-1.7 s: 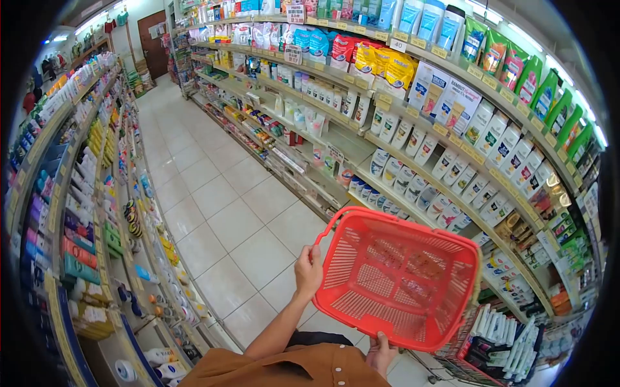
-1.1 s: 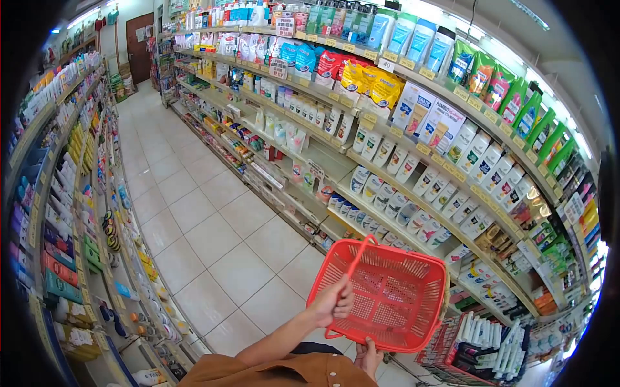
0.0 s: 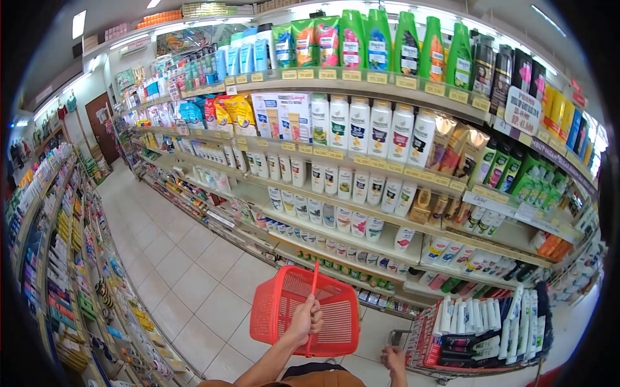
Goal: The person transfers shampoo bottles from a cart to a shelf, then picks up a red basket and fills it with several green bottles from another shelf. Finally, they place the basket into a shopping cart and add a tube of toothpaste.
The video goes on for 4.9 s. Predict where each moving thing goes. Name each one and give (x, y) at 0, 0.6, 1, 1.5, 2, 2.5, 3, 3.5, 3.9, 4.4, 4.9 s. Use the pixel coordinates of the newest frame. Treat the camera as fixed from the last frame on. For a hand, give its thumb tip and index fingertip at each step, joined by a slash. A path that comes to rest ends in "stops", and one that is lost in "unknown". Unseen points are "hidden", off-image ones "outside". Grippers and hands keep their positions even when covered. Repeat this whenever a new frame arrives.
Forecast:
red plastic shopping basket: (308, 312) (331, 311) (333, 310) (337, 309) (347, 310) (316, 316) (298, 308) (288, 295) (313, 291) (346, 294) (356, 306)
left hand: (310, 294)/(312, 312) (310, 296)/(309, 316) (312, 294)/(312, 314) (322, 291)/(326, 305) (322, 292)/(333, 298) (300, 287)/(307, 295) (265, 281)/(272, 292) (270, 277)/(274, 289) (300, 274)/(301, 287) (331, 274)/(332, 287) (334, 284)/(336, 297)
right hand: (384, 347)/(383, 349) (375, 331)/(375, 332) (381, 328)/(386, 328) (341, 310)/(346, 309) (330, 315)/(333, 307) (324, 323)/(327, 312) (372, 318)/(372, 316) (397, 305)/(396, 305) (480, 248)/(481, 247) (521, 166)/(525, 152) (518, 162)/(524, 147)

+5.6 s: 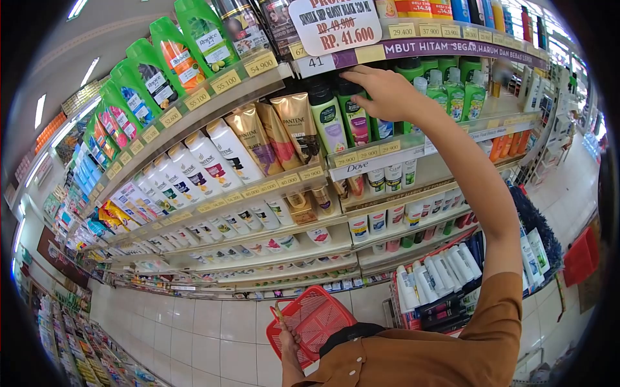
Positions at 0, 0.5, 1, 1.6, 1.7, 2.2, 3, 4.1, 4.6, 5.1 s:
red plastic shopping basket: (312, 326) (309, 327) (307, 326) (295, 325) (289, 320) (284, 313) (270, 308) (283, 334) (281, 338) (274, 336)
green bottle with pink label and black cap: (355, 114) (357, 117) (365, 119) (357, 261) (342, 284) (331, 312) (318, 308) (324, 330) (322, 330) (315, 327)
pale green bottle with purple label and black cap: (328, 121) (328, 121) (328, 121) (328, 121) (328, 121) (328, 121) (328, 121) (328, 121) (332, 124) (348, 119)
left hand: (279, 322)/(288, 331) (277, 325)/(288, 333) (278, 327)/(288, 336) (271, 325)/(284, 332) (267, 322)/(279, 329) (264, 315)/(277, 323) (265, 313)/(279, 323) (263, 336)/(277, 342) (260, 339)/(275, 345) (257, 338)/(271, 344)
right hand: (359, 97)/(349, 75) (357, 105)/(349, 82) (373, 114)/(359, 90) (367, 271)/(358, 252) (349, 291)/(341, 276) (336, 316)/(325, 312) (335, 318)/(331, 313) (337, 108)/(328, 82) (331, 109)/(321, 87) (365, 106)/(349, 87)

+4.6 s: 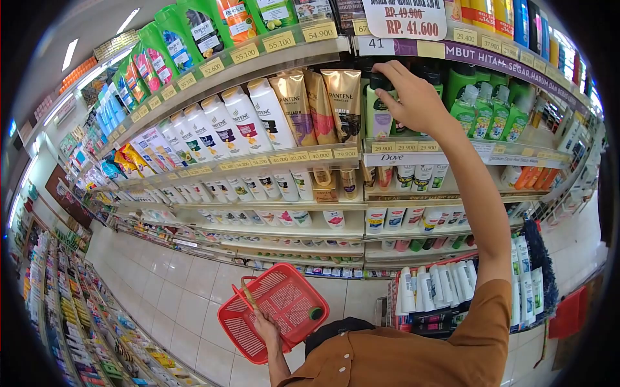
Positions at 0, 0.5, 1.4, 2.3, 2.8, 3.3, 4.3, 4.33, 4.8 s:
red plastic shopping basket: (274, 313) (268, 310) (255, 295) (265, 292) (272, 302) (256, 319) (254, 324) (255, 324) (255, 316)
green bottle with pink label and black cap: (316, 313) (309, 309) (297, 300) (304, 299) (316, 309) (298, 314) stops
pale green bottle with purple label and black cap: (379, 108) (399, 107) (301, 289) (320, 284) (318, 299) (295, 304) (287, 306) (288, 306) (292, 302)
green bottle with pink label and black cap: (398, 101) (398, 101) (398, 101) (398, 101) (398, 101) (398, 101) (403, 111) (404, 111) (424, 107)
left hand: (253, 310)/(266, 319) (251, 308)/(263, 317) (255, 299)/(266, 309) (270, 297)/(281, 308) (257, 301)/(270, 311) (238, 311)/(251, 318) (232, 319)/(246, 324) (232, 319)/(246, 324) (238, 309)/(250, 317)
right hand: (383, 93)/(377, 69) (421, 98)/(409, 75) (310, 293)/(298, 283) (329, 295)/(319, 289) (361, 205)/(360, 193) (407, 88)/(397, 64) (418, 101)/(400, 81) (419, 103)/(401, 83) (458, 107)/(441, 80)

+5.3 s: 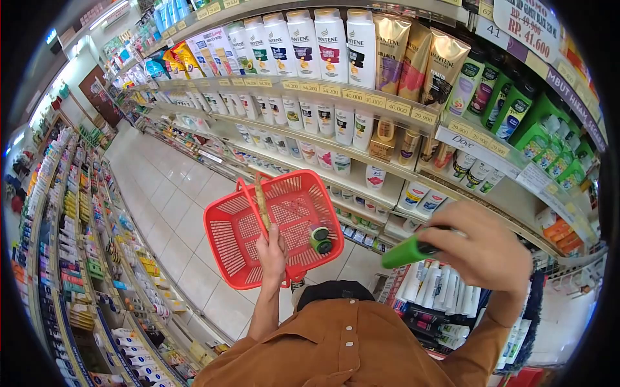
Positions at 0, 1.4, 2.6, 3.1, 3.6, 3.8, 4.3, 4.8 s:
red plastic shopping basket: (273, 229) (293, 231) (277, 250) (252, 273) (251, 281) (254, 280) stops
green bottle with pink label and black cap: (323, 246) hidden (325, 255) (297, 268) (296, 270) stops
pale green bottle with purple label and black cap: (319, 234) (338, 239) (318, 246) (289, 261) stops
green bottle with pink label and black cap: (411, 252) (319, 253) (311, 265) (287, 279) stops
left hand: (273, 224)/(277, 239) (293, 229)/(301, 245) (258, 237)/(271, 250) (232, 256)/(244, 263) (227, 265)/(239, 271) (229, 264)/(241, 271) (228, 263)/(239, 269) (231, 259)/(242, 267)
right hand: (448, 250)/(434, 233) (330, 260)/(321, 251) (528, 123)/(522, 98) (525, 92)/(525, 72) (501, 65)/(504, 67) (504, 65)/(509, 70) (507, 76)/(507, 74) (511, 80)/(508, 66)

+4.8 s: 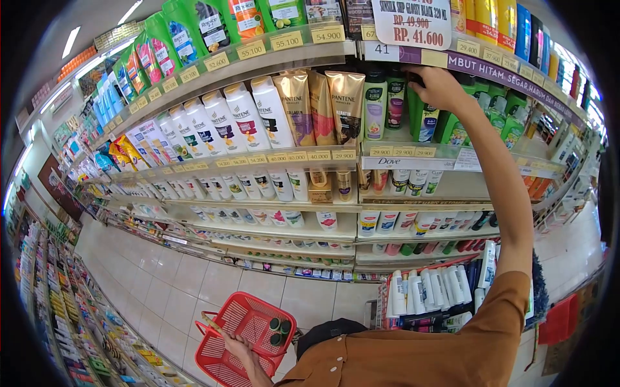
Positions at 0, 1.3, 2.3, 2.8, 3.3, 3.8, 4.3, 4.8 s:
red plastic shopping basket: (246, 342) (239, 335) (241, 325) (244, 320) (242, 317) (250, 311) (253, 326) (249, 334)
green bottle with pink label and black cap: (285, 327) (280, 326) hidden hidden hidden hidden (297, 319) (291, 322)
pale green bottle with purple label and black cap: (274, 323) (271, 322) (278, 314) (283, 308) (286, 306) (289, 304) (287, 314) (280, 318)
green bottle with pink label and black cap: (277, 339) (270, 335) hidden hidden hidden hidden (289, 332) (283, 336)
green bottle with black cap: (417, 109) (395, 136) (268, 320) (288, 324) (279, 329) (276, 335) (276, 341) (272, 345)
left hand: (220, 332)/(232, 337) (221, 326)/(233, 335) (226, 309)/(239, 316) (232, 300)/(245, 308) (220, 302)/(233, 311) (222, 306)/(236, 316) (226, 318)/(240, 325) (224, 326)/(239, 334)
right hand: (414, 85)/(408, 73) (418, 132)/(403, 111) (264, 323)/(260, 312) (268, 327)/(265, 319) (284, 335)/(272, 330) (284, 338)/(274, 332) (337, 220)/(333, 210) (400, 94)/(386, 71)

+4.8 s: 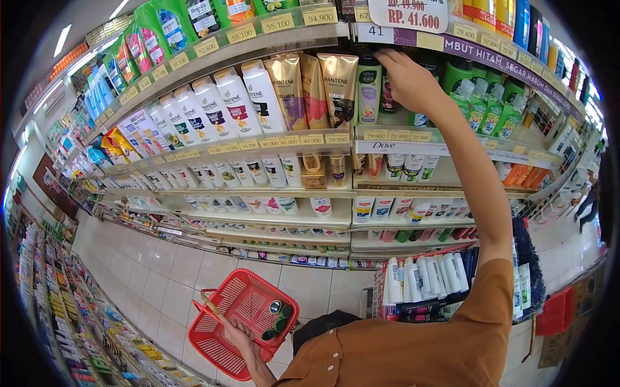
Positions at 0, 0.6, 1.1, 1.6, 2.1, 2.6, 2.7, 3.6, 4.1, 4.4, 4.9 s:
red plastic shopping basket: (244, 324) (244, 325) (231, 321) (225, 315) (225, 312) (255, 300) (259, 301) (233, 321) (233, 329) (238, 328) (239, 321)
green bottle with pink label and black cap: (286, 311) (287, 313) (273, 313) (270, 308) hidden hidden hidden (279, 315) (276, 318) (281, 316) (285, 311)
pale green bottle with purple label and black cap: (275, 307) (276, 309) (264, 309) (260, 302) (263, 296) (300, 288) (306, 289) (270, 308) (267, 312) (272, 309) (276, 303)
green bottle with pink label and black cap: (279, 325) (280, 326) (265, 324) (261, 320) hidden hidden hidden (273, 328) (271, 332) (275, 330) (278, 325)
green bottle with black cap: (268, 335) (270, 335) (255, 333) (251, 328) (266, 324) (282, 320) (287, 321) (266, 339) (264, 345) (268, 342) (269, 338)
pale green bottle with purple label and black cap: (368, 90) (372, 91) (384, 94) (327, 245) (269, 310) (286, 303) (289, 301) (262, 321) (261, 326) (265, 324) (268, 318)
left hand: (219, 317)/(234, 325) (226, 317)/(236, 329) (215, 319)/(233, 327) (210, 313)/(230, 320) (217, 317)/(239, 322) (236, 315)/(256, 322) (238, 313)/(258, 319) (208, 319)/(224, 322) (205, 329)/(220, 332) (209, 325)/(225, 328) (212, 317)/(228, 322)
right hand: (395, 76)/(380, 54) (384, 74)/(372, 51) (397, 81)/(383, 62) (333, 252)/(306, 235) (274, 315)/(261, 311) (289, 312)/(283, 307) (292, 313)/(285, 307) (390, 76)/(389, 57) (382, 62)/(382, 48) (386, 69)/(386, 59) (409, 96)/(399, 71)

